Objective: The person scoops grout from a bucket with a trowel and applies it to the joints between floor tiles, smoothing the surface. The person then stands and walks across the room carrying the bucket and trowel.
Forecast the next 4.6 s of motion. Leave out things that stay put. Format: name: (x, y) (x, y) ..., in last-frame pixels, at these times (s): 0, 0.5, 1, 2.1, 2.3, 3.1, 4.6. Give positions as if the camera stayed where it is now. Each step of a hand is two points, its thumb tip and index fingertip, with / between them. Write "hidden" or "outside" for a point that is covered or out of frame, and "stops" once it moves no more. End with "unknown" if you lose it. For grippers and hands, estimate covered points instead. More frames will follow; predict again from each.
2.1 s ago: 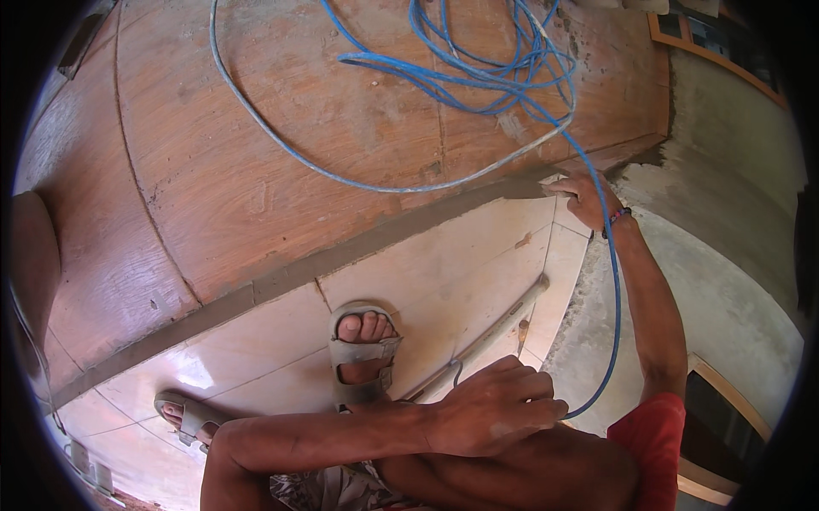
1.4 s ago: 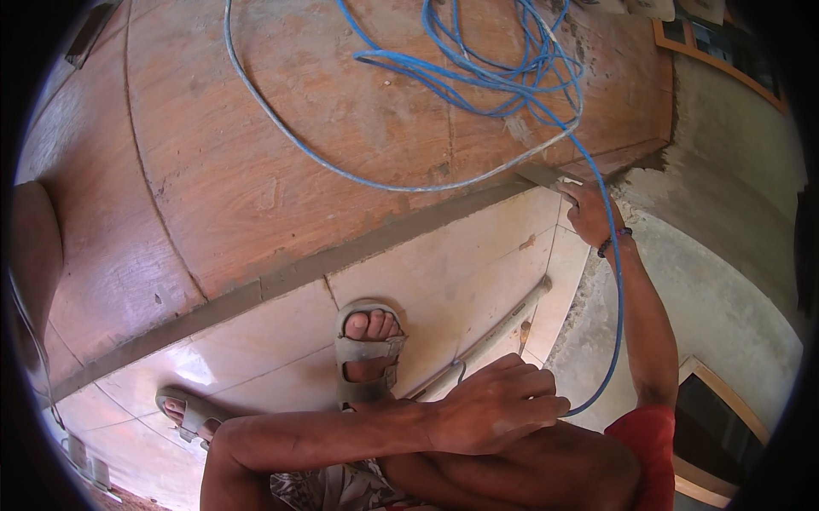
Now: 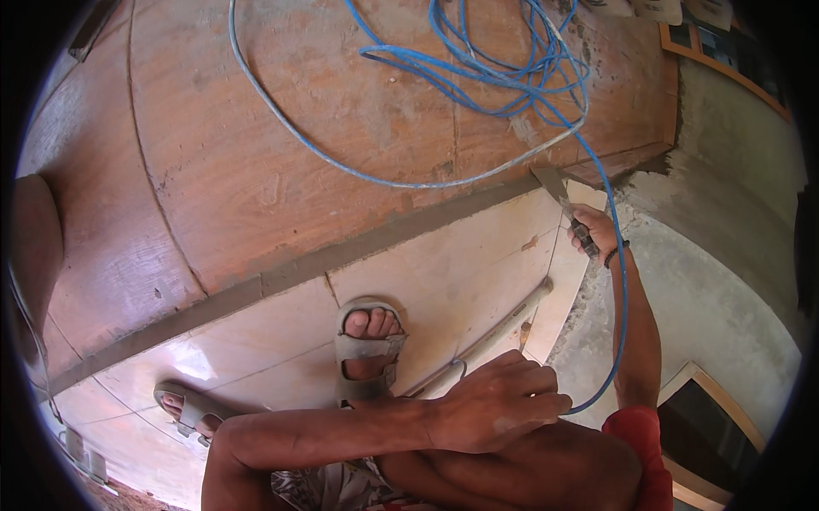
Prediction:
metal putty knife: (563, 199) (582, 187) (582, 200) (596, 179) (588, 177) (543, 196) (568, 176)
right hand: (577, 213)/(568, 210) (583, 202)/(586, 181) (599, 222)/(591, 200) (611, 200)/(598, 178) (601, 190)/(593, 176) (572, 221)/(558, 202) (589, 189)/(581, 180)

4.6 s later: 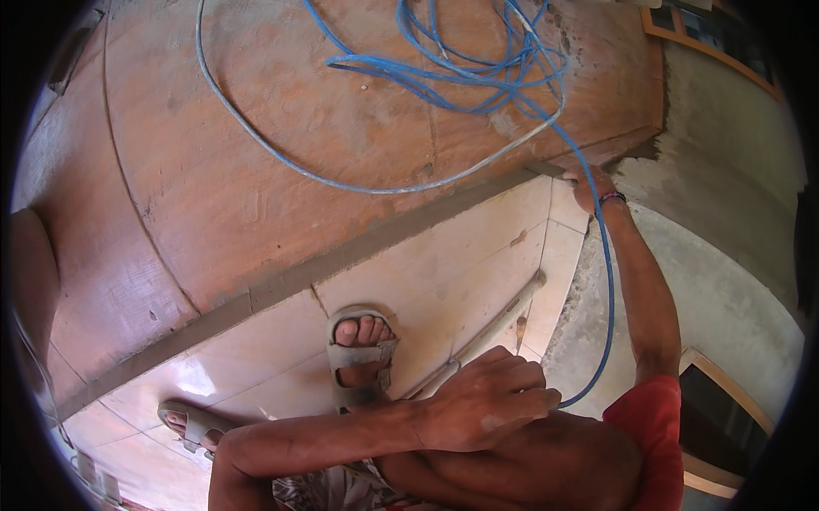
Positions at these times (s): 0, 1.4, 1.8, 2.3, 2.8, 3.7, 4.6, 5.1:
metal putty knife: (555, 171) (554, 172) (586, 170) (557, 169) (555, 171) (557, 167) (558, 171) (573, 176)
long blue electrical cable: (507, 84) (503, 96) (494, 100) (504, 93) stops
left hand: (530, 418)/(552, 400) (451, 376)/(467, 355) (441, 367)/(443, 333) (182, 156)/(149, 135) (165, 117)/(129, 109) (176, 112)/(139, 97) stops
right hand: (577, 184)/(569, 175) (575, 182)/(567, 182) (606, 186)/(596, 177) (580, 177)/(574, 178) (574, 179)/(571, 182) (581, 176)/(570, 173) (579, 188)/(568, 180) (592, 195)/(582, 188)

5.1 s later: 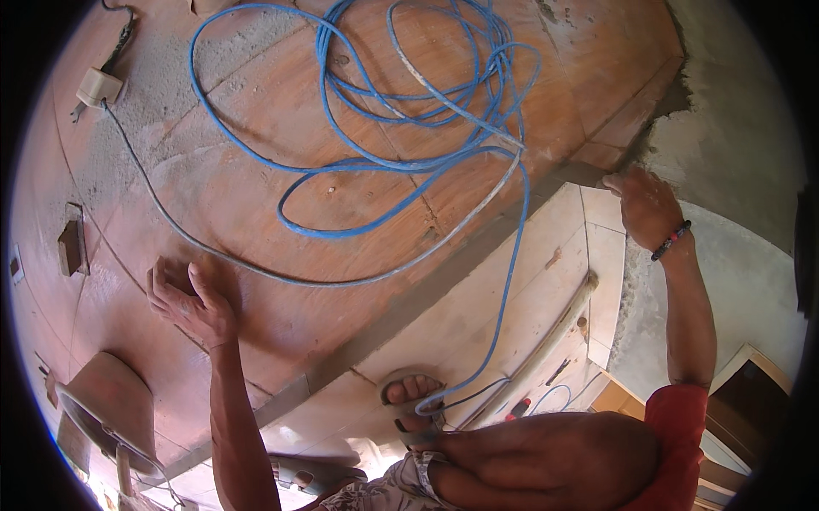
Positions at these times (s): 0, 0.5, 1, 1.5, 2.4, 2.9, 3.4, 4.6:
metal putty knife: (596, 179) (543, 203) (575, 196) (533, 230) (513, 242) (563, 215) (556, 226) (571, 190)
right hand: (621, 198)/(610, 190) (577, 228)/(558, 212) (611, 226)/(590, 206) (564, 250)/(547, 235) (548, 264)/(529, 247) (596, 246)/(575, 225) (596, 243)/(574, 226) (604, 203)/(588, 196)

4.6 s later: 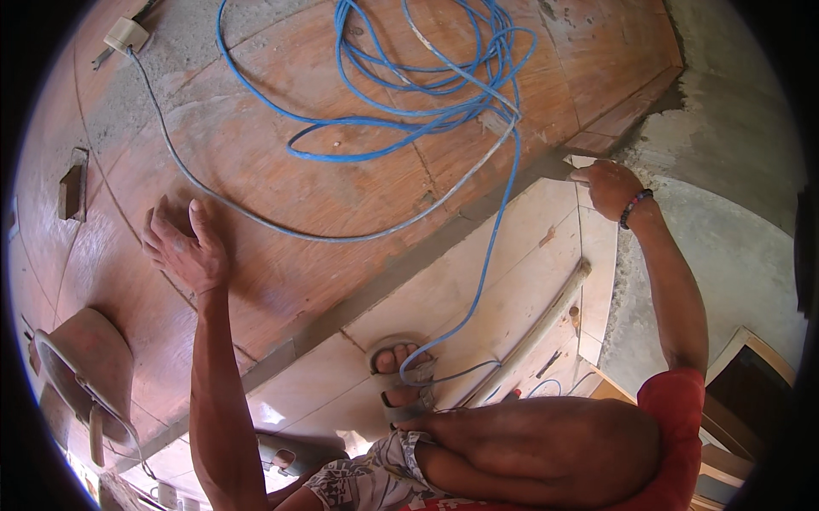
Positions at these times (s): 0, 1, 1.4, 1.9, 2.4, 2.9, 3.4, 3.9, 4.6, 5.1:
metal putty knife: (561, 170) (600, 155) (553, 155) (585, 153) (591, 161) (565, 152) (574, 180) (548, 185) (506, 205) (515, 222)
right hand: (593, 183)/(577, 176) (628, 173)/(609, 156) (570, 192)/(565, 162) (618, 180)/(600, 161) (623, 175)/(606, 165) (601, 162)/(580, 151) (607, 190)/(587, 178) (587, 199)/(569, 188) (542, 229)/(521, 207) (558, 244)/(534, 226)

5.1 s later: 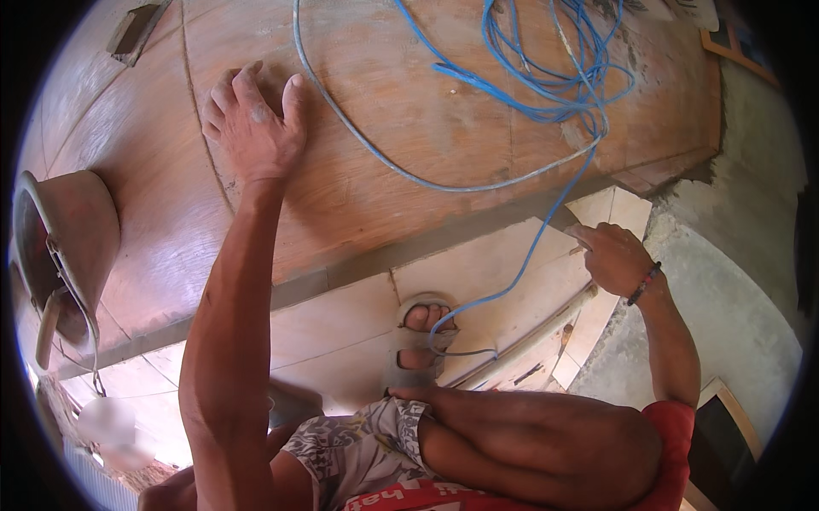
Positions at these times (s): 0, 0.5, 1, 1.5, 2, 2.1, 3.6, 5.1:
metal putty knife: (568, 225) (579, 209) (595, 227) (516, 214) (556, 240) (562, 232) (562, 212) (536, 233)
left hand: (303, 79)/(257, 64) (305, 79)/(262, 64) (303, 77)/(261, 63) (309, 77)/(267, 65) (313, 76)/(270, 64) stops
right hand: (599, 254)/(582, 233) (601, 234)/(588, 211) (628, 277)/(614, 240) (547, 250)/(531, 224) (599, 279)/(577, 249) (598, 272)/(576, 241) (585, 247)/(577, 221) (568, 261)/(551, 235)

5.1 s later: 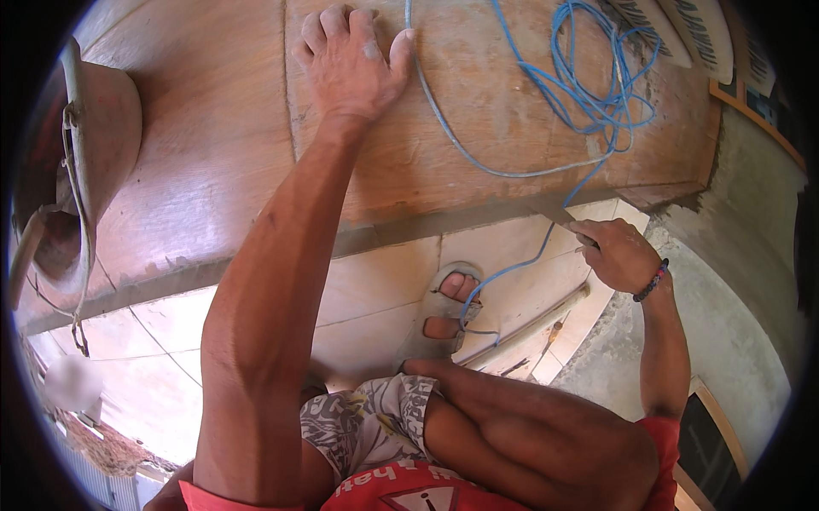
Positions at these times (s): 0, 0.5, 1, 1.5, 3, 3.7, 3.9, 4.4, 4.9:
metal putty knife: (564, 221) (521, 223) (500, 215) (461, 233) (355, 233) (497, 220) (526, 236) (516, 217) (517, 257)
left hand: (409, 36)/(368, 14) (408, 32)/(374, 14) (410, 34)/(373, 19) (411, 35)/(373, 16) (190, 390)/(178, 360) (224, 390)/(219, 359) stops
right hand: (590, 247)/(575, 225) (547, 258)/(535, 235) (531, 260)/(519, 228) (477, 272)/(482, 256) (424, 218)/(387, 220) (548, 235)/(525, 222) (572, 256)/(553, 238) (535, 269)/(534, 243) (552, 309)/(546, 278)

